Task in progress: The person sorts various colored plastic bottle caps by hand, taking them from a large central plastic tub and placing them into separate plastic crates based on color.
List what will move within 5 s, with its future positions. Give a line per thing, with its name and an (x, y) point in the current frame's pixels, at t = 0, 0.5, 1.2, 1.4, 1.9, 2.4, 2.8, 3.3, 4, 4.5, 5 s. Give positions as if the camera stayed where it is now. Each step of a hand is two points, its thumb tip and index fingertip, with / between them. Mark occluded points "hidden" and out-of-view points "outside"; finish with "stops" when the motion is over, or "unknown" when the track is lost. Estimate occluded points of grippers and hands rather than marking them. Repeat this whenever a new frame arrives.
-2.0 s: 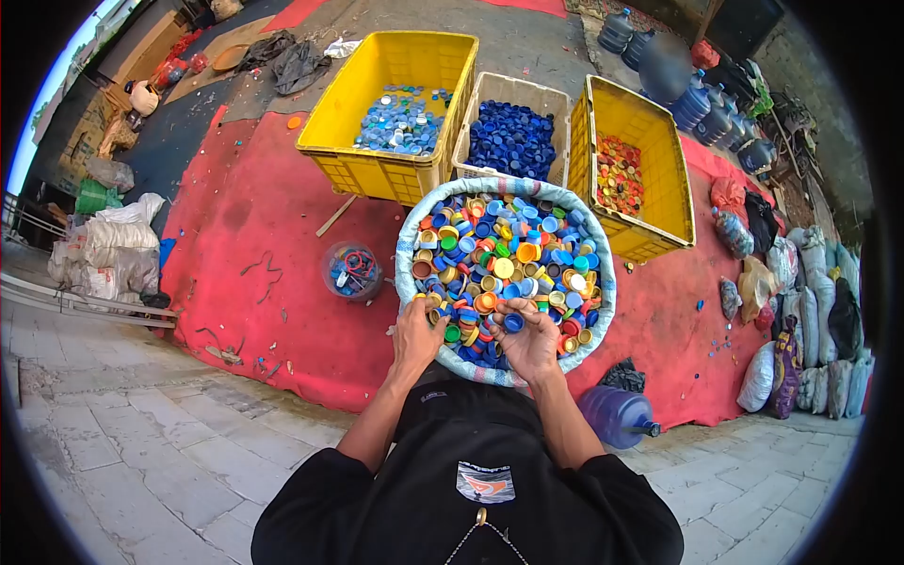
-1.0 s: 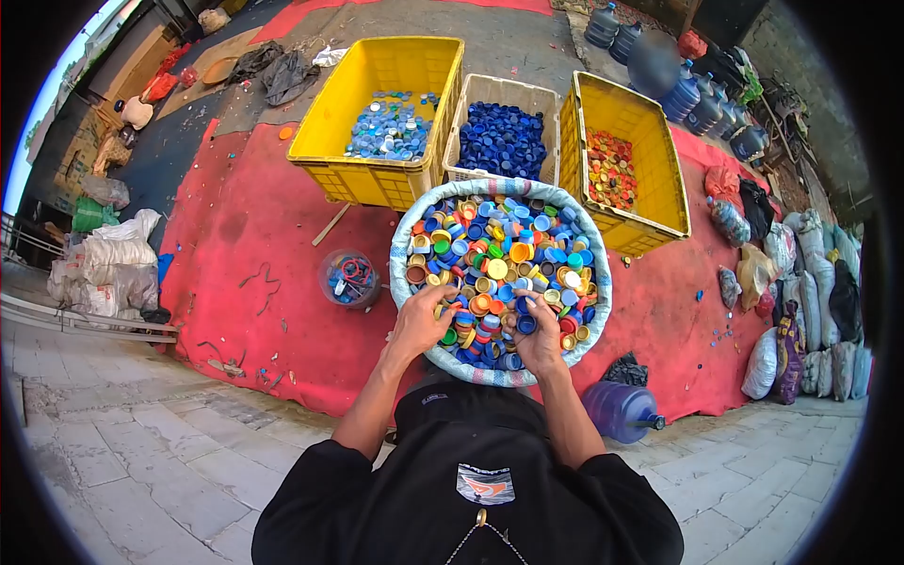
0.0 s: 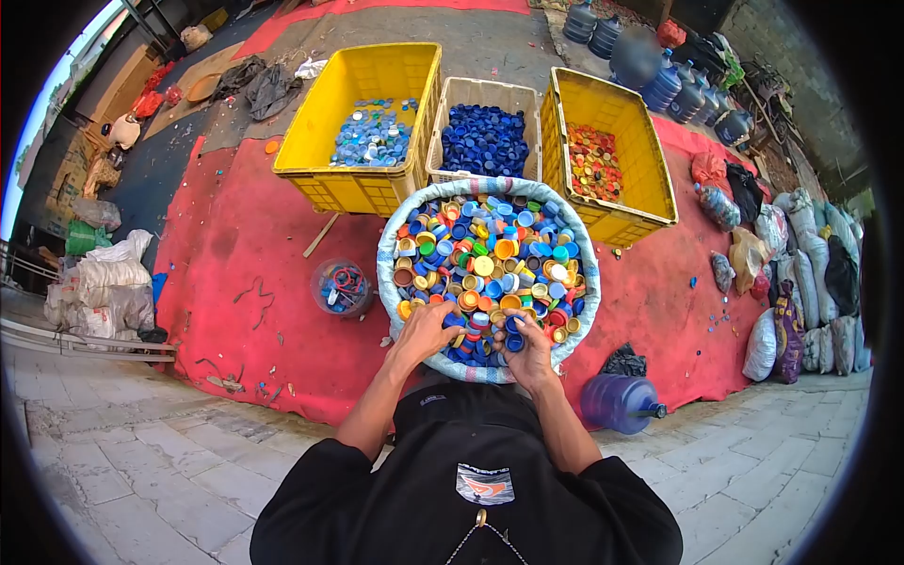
dark blue bottle caps: (514, 336) (511, 325) (525, 196) hidden hidden hidden hidden hidden hidden hidden hidden
dark blue bottle caps: (453, 323) (430, 301) (471, 181) hidden hidden hidden hidden hidden hidden hidden hidden
green bottle caps: hidden hidden hidden hidden hidden hidden hidden (511, 305) (519, 288) (482, 243) (533, 276)
green bottle caps: (427, 247) (427, 247) (427, 247) (427, 247) (427, 247) (427, 247) (427, 247) (427, 247) (418, 244) (405, 292) (461, 251)
left hand: (462, 332)/(456, 313) (423, 277)/(446, 280) (445, 157)/(482, 164) (430, 117)/(458, 142) (402, 262)/(420, 269) (400, 300)/(409, 301) (400, 294)/(401, 290) (417, 259)/(423, 229) (420, 254)/(420, 230) (402, 269)/(411, 273) (460, 256)/(465, 246)
right hand: (520, 322)/(509, 312) (518, 321)/(510, 299) (529, 219)/(520, 189) (549, 171)/(557, 160) (532, 304)/(537, 289) (470, 278)/(478, 252) (460, 271)/(470, 238) (530, 292)/(515, 287) (497, 277)/(504, 274) (473, 251)/(484, 235) (545, 261)/(531, 251)

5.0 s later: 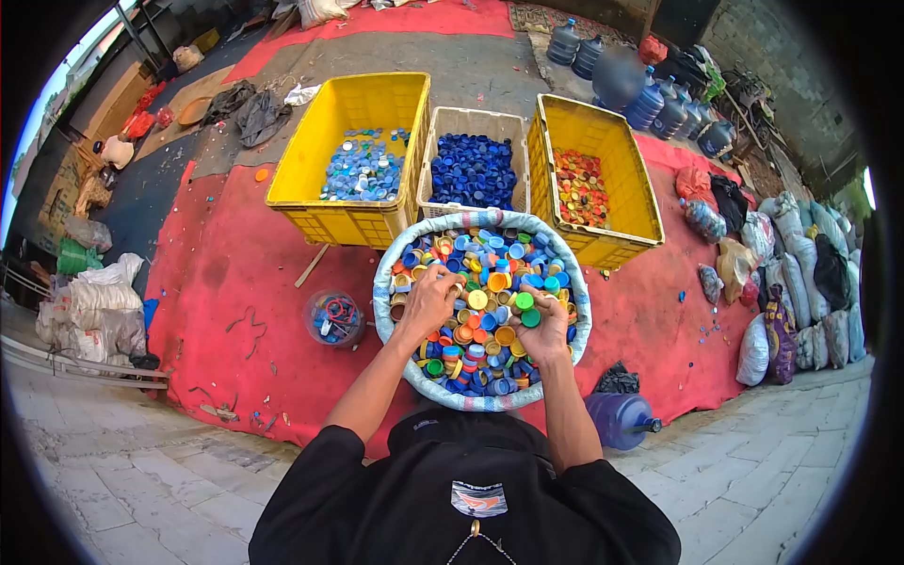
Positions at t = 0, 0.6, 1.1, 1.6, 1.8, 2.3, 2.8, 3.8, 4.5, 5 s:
green bottle caps: (527, 309) (530, 350) (508, 353) (438, 346) (411, 319) (365, 172) hidden hidden hidden hidden
green bottle caps: (456, 287) (451, 281) (446, 276) (396, 328) (380, 314) (338, 182) hidden hidden hidden hidden
dark blue bottle caps: hidden hidden hidden hidden hidden hidden hidden hidden (383, 357) (415, 312)
left hand: (456, 292)/(460, 282) (466, 290)/(475, 282) (438, 274)/(441, 269) (366, 315)/(380, 307) (346, 296)/(358, 291) (289, 165)/(329, 167) (393, 281)/(384, 264) (410, 290)/(412, 281) (380, 328)/(383, 334) (428, 314)/(419, 305)
right hand: (538, 294)/(524, 285) (545, 335)/(526, 330) (511, 333)/(503, 328) (440, 329)/(430, 328) (417, 302)/(403, 302) (384, 163)/(367, 164) (509, 281)/(521, 252) (491, 361)/(494, 344) (460, 275)/(446, 249) (472, 273)/(472, 258)

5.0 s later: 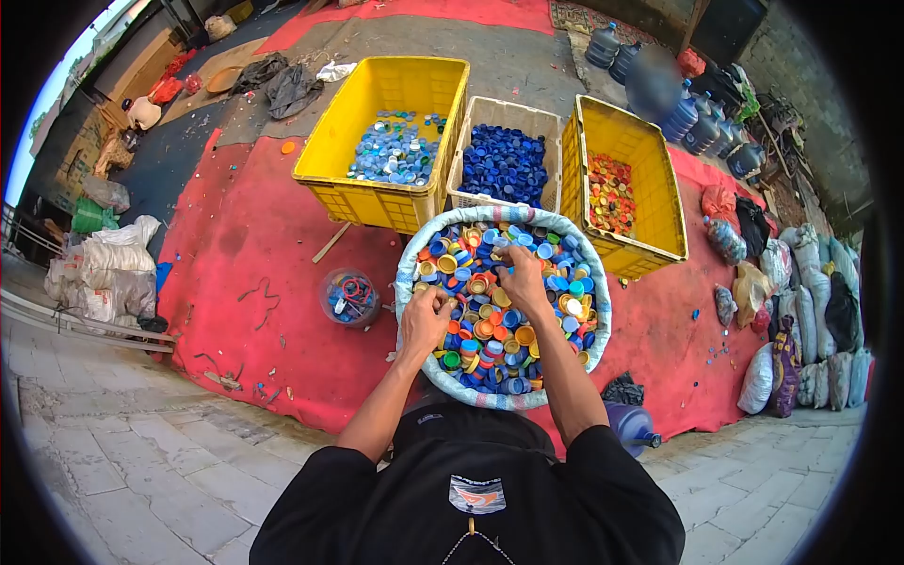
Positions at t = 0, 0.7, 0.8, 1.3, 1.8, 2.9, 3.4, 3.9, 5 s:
dark blue bottle caps: (438, 302) (449, 291) (449, 293) (454, 322) (453, 327) (451, 335) (485, 309) hidden hidden
dark blue bottle caps: (506, 258) (519, 325) (520, 327) hidden hidden (535, 337) (541, 329) hidden hidden
left hand: (452, 306)/(443, 296) (461, 290)/(453, 285) (463, 291)/(454, 289) (445, 303)/(460, 306) (446, 303)/(460, 306) (448, 316)/(458, 312) (478, 288)/(496, 293) (443, 199)/(477, 206) (480, 322)/(473, 308)
right hand: (500, 269)/(501, 254) (516, 322)/(521, 308) (518, 325)/(520, 312) (498, 337)/(501, 331) (501, 344)/(508, 318) (551, 318)/(533, 307) (553, 334)/(544, 314) (599, 266)/(602, 253) (525, 363)/(532, 341)

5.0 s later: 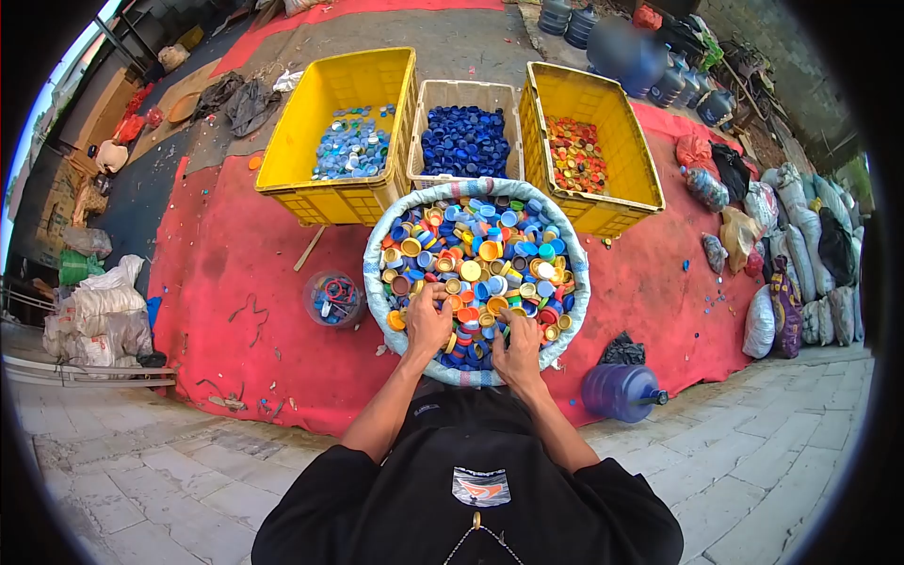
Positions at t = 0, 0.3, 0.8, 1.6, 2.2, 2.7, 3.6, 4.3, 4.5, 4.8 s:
orange bottle caps: hidden (419, 299) (412, 323) (403, 319) (397, 317) (401, 327) (566, 254) hidden hidden hidden
red-orange bottle caps: hidden hidden hidden (524, 340) (475, 315) (518, 303) (590, 282) hidden hidden hidden
left hand: (450, 299)/(441, 287) (414, 301)/(415, 286) (411, 305)/(417, 301) (468, 297)/(463, 287) (390, 302)/(401, 297) (391, 314)/(404, 308) (557, 226)/(573, 240) (367, 260)/(379, 276) (364, 304)/(381, 315) (381, 328)/(380, 326)
right hand: (501, 334)/(503, 311) (478, 329)/(483, 302) (462, 324)/(460, 300) (528, 331)/(524, 330) (474, 320)/(479, 304) (470, 311)/(478, 304) (608, 286)/(599, 275) (544, 300)/(551, 284) (484, 315)/(483, 301) (445, 319)/(445, 303)

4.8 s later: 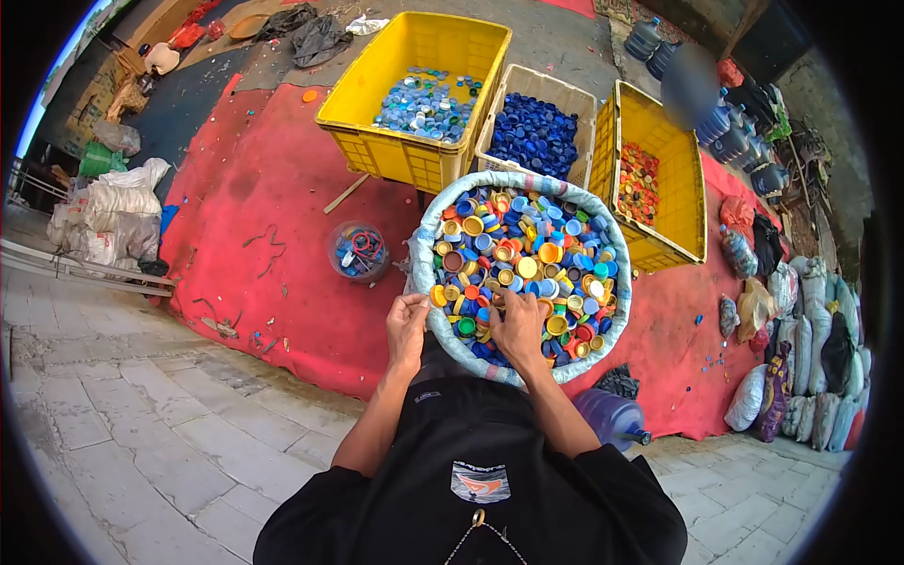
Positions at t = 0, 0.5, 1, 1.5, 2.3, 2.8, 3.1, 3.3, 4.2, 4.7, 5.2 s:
dark blue bottle caps: hidden hidden (518, 287) (584, 353) (533, 346) (523, 339) (556, 304) (576, 316) (579, 345) (559, 331) hidden
dark blue bottle caps: hidden hidden hidden hidden (507, 325) (461, 300) (468, 313) (479, 314) (529, 319) (506, 306) hidden
left hand: (427, 301)/(425, 299) (434, 303)/(431, 300) (450, 308)/(443, 299) (509, 361)/(515, 331) (520, 331)/(511, 311) (462, 281)/(471, 282) (498, 313)/(493, 310) (508, 351)/(508, 338) (529, 317)/(529, 314) (509, 293)/(519, 291) (519, 109)/(524, 143)
right hand: (493, 309)/(498, 293) (488, 299)/(496, 286) (500, 286)/(513, 274) (604, 332)/(592, 330) (524, 354)/(537, 338) (514, 338)/(526, 330) (569, 289)/(560, 306) (595, 299)/(574, 307) (594, 345)/(585, 320) (562, 348)/(562, 308) (601, 177)/(604, 176)

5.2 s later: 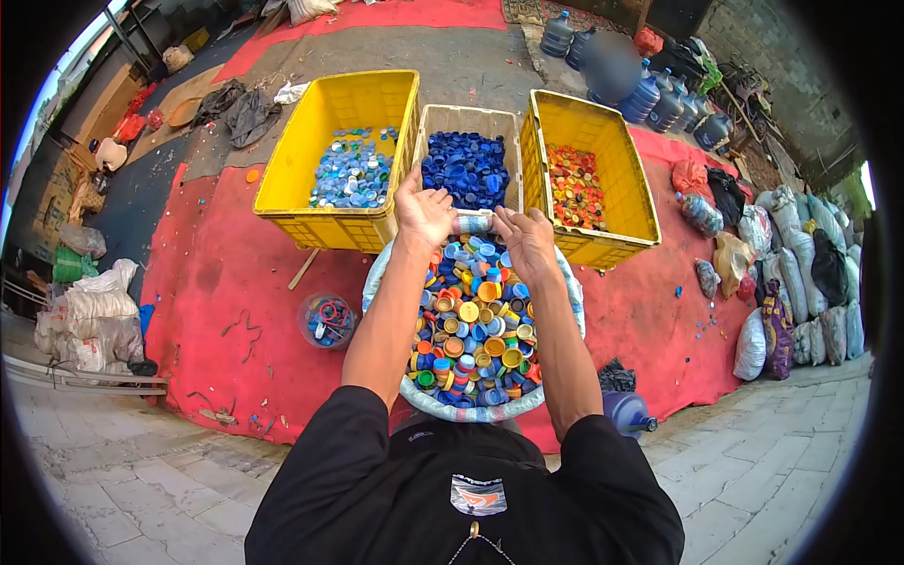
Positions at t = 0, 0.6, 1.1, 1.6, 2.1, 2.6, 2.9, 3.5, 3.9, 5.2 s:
light blue bottle cap: hidden hidden hidden (481, 332) (509, 383) (510, 385) (504, 391) (466, 363) stops
pale gray-blue bottle cap: hidden hidden hidden hidden hidden hidden hidden (404, 338) (405, 363) (426, 366)
left hand: (417, 169)/(436, 194) (416, 336)/(414, 335) (419, 360)/(416, 356) (422, 339)/(415, 334) (457, 322)/(435, 302) (457, 317)/(432, 298) (457, 320)/(433, 297) (398, 330)/(409, 322) (400, 345)/(408, 346) (427, 350)/(429, 347)
right hand: (510, 211)/(519, 204) (519, 351)/(524, 332) (466, 341)/(463, 308) (478, 340)/(497, 312) (532, 372)/(516, 358) (528, 370)/(515, 360) (516, 371)/(506, 362) (478, 368)/(470, 349) (473, 368)/(464, 345) (475, 374)/(465, 342)

